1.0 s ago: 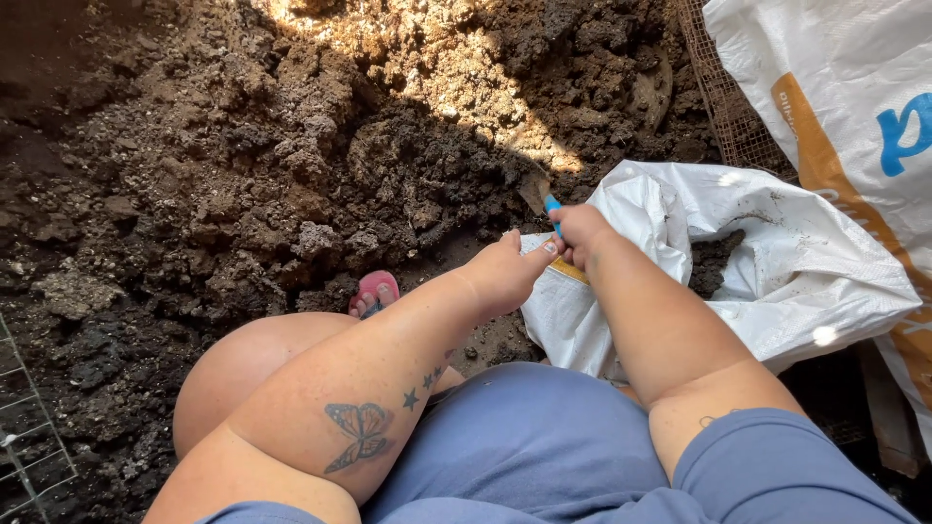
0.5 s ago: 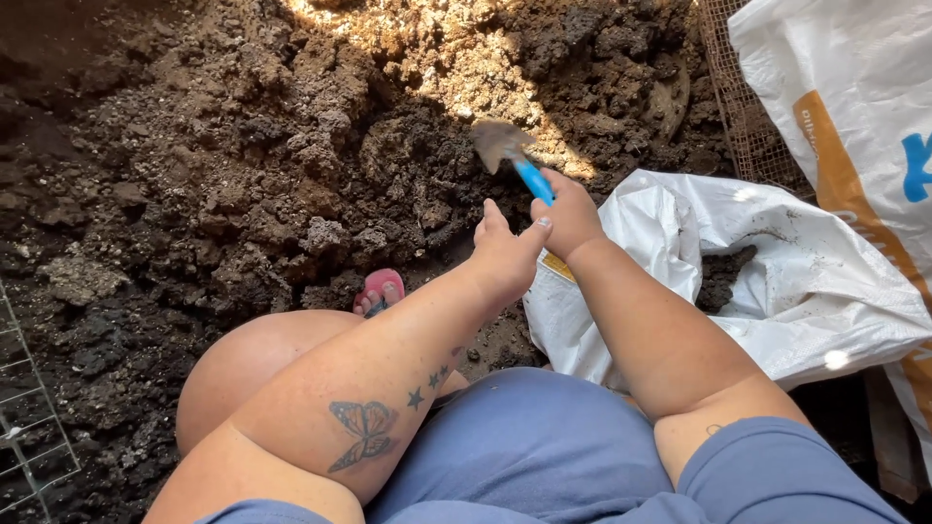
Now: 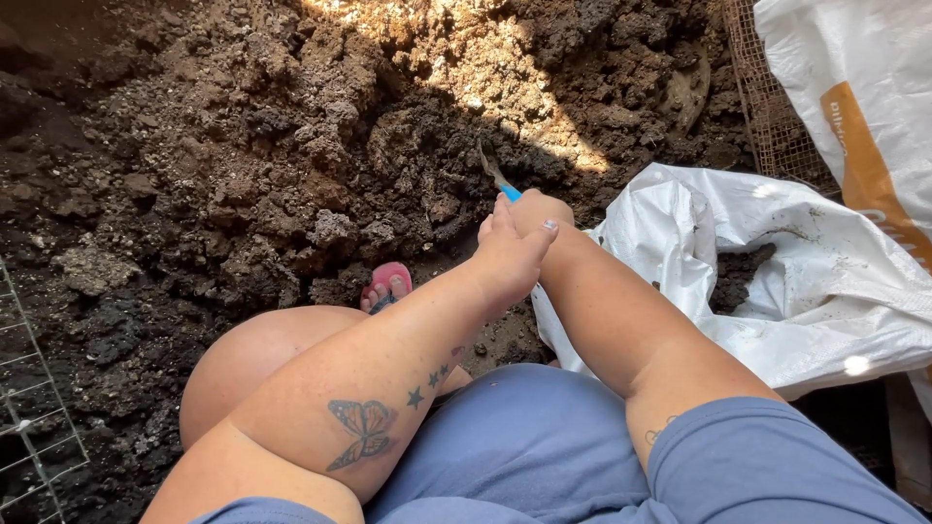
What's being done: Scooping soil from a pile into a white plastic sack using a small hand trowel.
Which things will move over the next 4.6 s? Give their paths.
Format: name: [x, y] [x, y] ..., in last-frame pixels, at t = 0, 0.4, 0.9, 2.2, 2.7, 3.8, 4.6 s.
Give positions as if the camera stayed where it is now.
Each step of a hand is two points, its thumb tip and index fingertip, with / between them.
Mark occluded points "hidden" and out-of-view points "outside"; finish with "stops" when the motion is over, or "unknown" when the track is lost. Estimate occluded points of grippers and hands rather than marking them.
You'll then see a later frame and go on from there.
small hand trowel with blue handle: [498, 178] [523, 174] [516, 183] [528, 163] [481, 179] [501, 214] [522, 204]
left hand: [548, 223]/[497, 202] [559, 232]/[508, 211] [568, 243]/[511, 215] [568, 240]/[512, 213] [555, 231]/[506, 207] [565, 242]/[518, 219] [561, 238]/[513, 218]
right hand: [522, 225]/[507, 190] [551, 218]/[528, 188] [527, 221]/[538, 192] [540, 194]/[545, 164] [507, 221]/[492, 185] [522, 226]/[525, 198] [530, 226]/[528, 205]

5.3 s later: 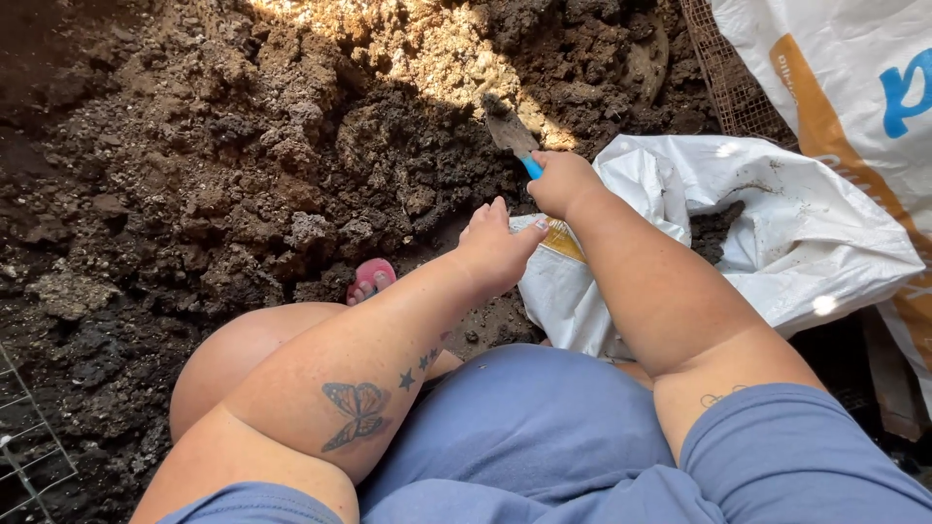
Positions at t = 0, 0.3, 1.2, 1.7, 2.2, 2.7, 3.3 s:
small hand trowel with blue handle: [521, 151] [500, 196] [513, 174] [532, 182] [568, 208] [540, 224] [540, 224]
left hand: [542, 220]/[497, 199] [542, 226]/[499, 202] [544, 232]/[503, 207] [537, 260]/[498, 227] [539, 278]/[505, 244] [538, 266]/[490, 231] [402, 350]/[353, 350]
right hand: [533, 181]/[533, 154] [517, 224]/[517, 194] [525, 203]/[529, 182] [541, 192]/[548, 177] [573, 183]/[575, 178] [600, 271]/[612, 240] [715, 391]/[701, 384]

